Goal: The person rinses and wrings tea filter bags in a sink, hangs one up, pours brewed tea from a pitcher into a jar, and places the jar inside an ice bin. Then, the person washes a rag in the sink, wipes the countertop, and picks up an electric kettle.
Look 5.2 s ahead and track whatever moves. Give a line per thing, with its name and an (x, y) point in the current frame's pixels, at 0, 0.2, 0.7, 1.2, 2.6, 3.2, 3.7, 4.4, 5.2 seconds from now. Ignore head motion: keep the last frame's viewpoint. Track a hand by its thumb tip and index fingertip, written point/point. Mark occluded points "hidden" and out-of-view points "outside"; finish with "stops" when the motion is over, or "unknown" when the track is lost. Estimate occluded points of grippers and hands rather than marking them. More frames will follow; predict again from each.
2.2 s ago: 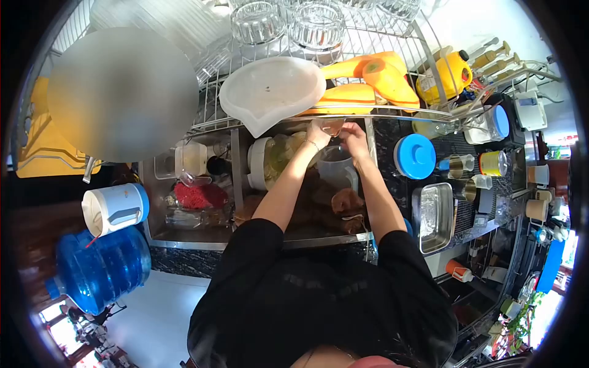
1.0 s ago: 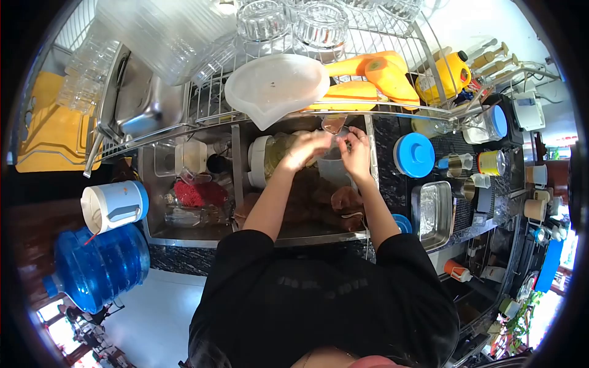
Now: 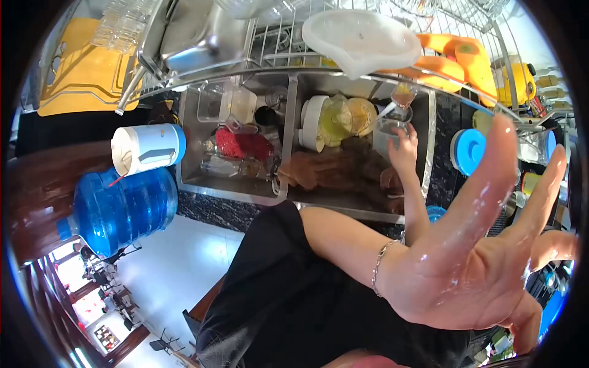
brown cloth tea filter bag: (391, 181) (391, 181) (391, 181) (391, 181) (391, 181) (391, 181) (391, 181) (391, 181) (386, 132)
left hand: (488, 169)/(552, 182) (496, 175)/(552, 191) (475, 180)/(542, 198) (475, 176)/(544, 198) (443, 156)/(541, 194) (439, 154)/(547, 208) (407, 142)/(508, 226) (356, 164)/(352, 154) (385, 87)/(378, 76)
right hand: (390, 144)/(394, 132) (389, 144)/(392, 133) (389, 140)/(392, 128) (389, 139)/(392, 127) (384, 113)/(386, 103) (385, 112)/(387, 103) (387, 95)/(380, 93) (379, 111)/(377, 110) (416, 113)/(413, 102)

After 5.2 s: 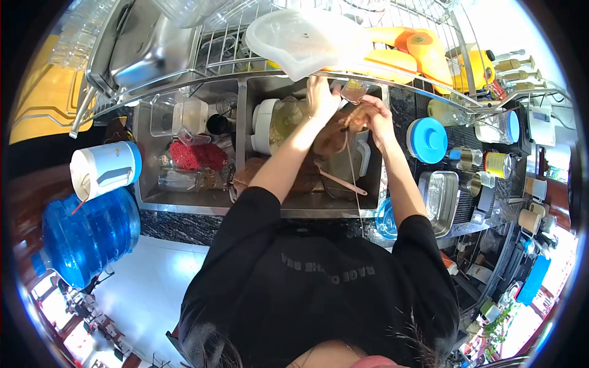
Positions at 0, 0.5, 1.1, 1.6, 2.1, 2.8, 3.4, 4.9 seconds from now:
brown cloth tea filter bag: (339, 129) (334, 119) (345, 127) (350, 139) (343, 128) (342, 150) (344, 162) (343, 163)
left hand: (336, 84)/(328, 74) (324, 90)/(322, 79) (339, 98)/(334, 91) (353, 100)/(352, 101) (324, 109)/(324, 102) (397, 227)/(397, 215) (406, 298)/(415, 287) (396, 365)/(420, 359)
right hand: (369, 107)/(365, 97) (333, 89)/(331, 82) (346, 111)/(344, 106) (350, 135)/(348, 131) (336, 100)/(336, 91) (323, 124)/(326, 123) (326, 123)/(325, 117) (307, 97)/(309, 95)

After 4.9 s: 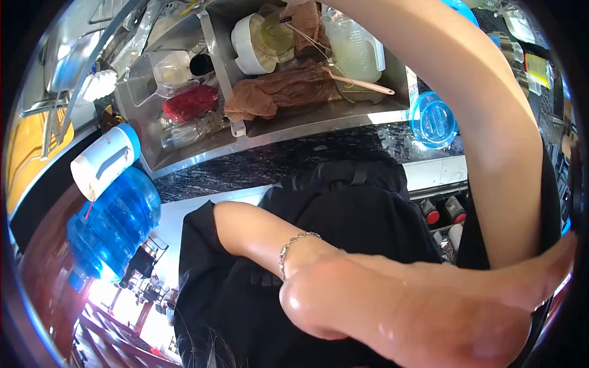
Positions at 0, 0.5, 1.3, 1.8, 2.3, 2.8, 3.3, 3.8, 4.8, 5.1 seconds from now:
brown cloth tea filter bag: (306, 23) (300, 21) (320, 15) (321, 4) outside outside outside outside outside outside
left hand: (431, 361)/(463, 358) (433, 247)/(484, 218) unknown

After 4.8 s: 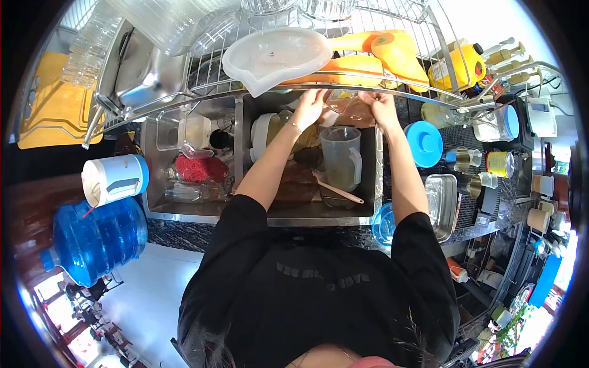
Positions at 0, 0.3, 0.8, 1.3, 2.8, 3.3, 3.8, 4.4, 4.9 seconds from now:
brown cloth tea filter bag: (354, 112) (360, 115) (350, 115) (363, 109) (371, 114) (372, 117) (354, 119) (349, 124) (349, 126)
left hand: (328, 94)/(328, 94) (333, 121)/(325, 120) (311, 106)/(309, 94) (331, 102)/(326, 98) (329, 99)/(328, 94) (319, 123)/(323, 116) (341, 119)/(344, 104) (327, 121)/(326, 112) (321, 110)/(318, 104)
right hand: (364, 96)/(361, 96) (389, 88)/(387, 87) (370, 104)/(370, 95) (387, 110)/(384, 100) (410, 97)/(401, 99) (421, 92)/(414, 90) (355, 116)/(355, 112) (353, 114)/(351, 109) (361, 122)/(357, 114)

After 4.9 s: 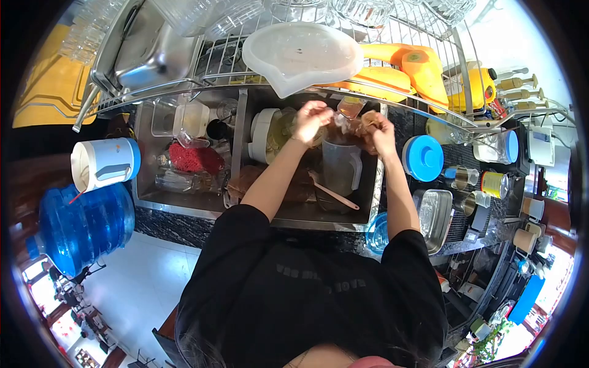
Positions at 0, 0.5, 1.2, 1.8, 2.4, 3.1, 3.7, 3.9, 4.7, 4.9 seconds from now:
brown cloth tea filter bag: (355, 132) (360, 130) (325, 111) (351, 133) (357, 119) (369, 125) (389, 121) (389, 123) (359, 131) (347, 133)
left hand: (329, 112)/(326, 105) (319, 114)/(317, 99) (313, 85)/(311, 68) (345, 130)/(344, 124) (347, 107)/(351, 104) (345, 112)/(341, 104) (339, 102)/(341, 101) (332, 101)/(337, 98) (327, 111)/(329, 99) (332, 114)/(334, 103)
right hand: (368, 129)/(365, 121) (381, 106)/(368, 112) (346, 121)/(346, 119) (362, 106)/(359, 103) (364, 115)/(367, 108) (389, 100)/(385, 98) (438, 105)/(429, 100) (434, 106)/(427, 102) (371, 119)/(368, 111) (347, 120)/(346, 116)

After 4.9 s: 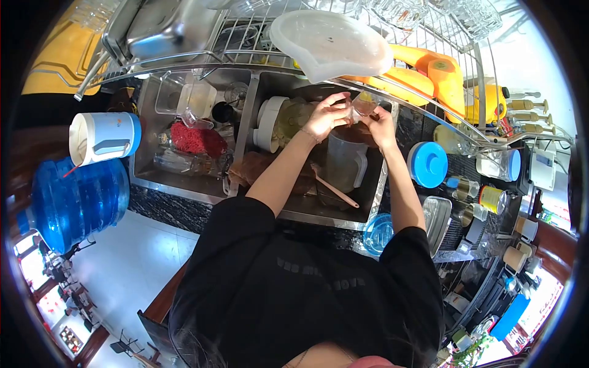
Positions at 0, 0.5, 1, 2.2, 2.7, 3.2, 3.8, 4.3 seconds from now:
brown cloth tea filter bag: (357, 130) (353, 123) (381, 127) (390, 123) (345, 121) (350, 116) (326, 140) (308, 142)
left hand: (345, 110)/(347, 98) (332, 98)/(329, 90) (368, 122)/(370, 105) (343, 89)/(344, 86) (328, 93)/(337, 92) (348, 93)/(356, 99) (317, 106)/(330, 114) (300, 133)/(308, 125)
right hand: (359, 117)/(358, 113) (377, 107)/(372, 103) (395, 106)/(390, 99) (407, 110)/(401, 106) (356, 102)/(354, 99) (353, 124)/(356, 117) (345, 132)/(358, 113) (317, 139)/(313, 139)

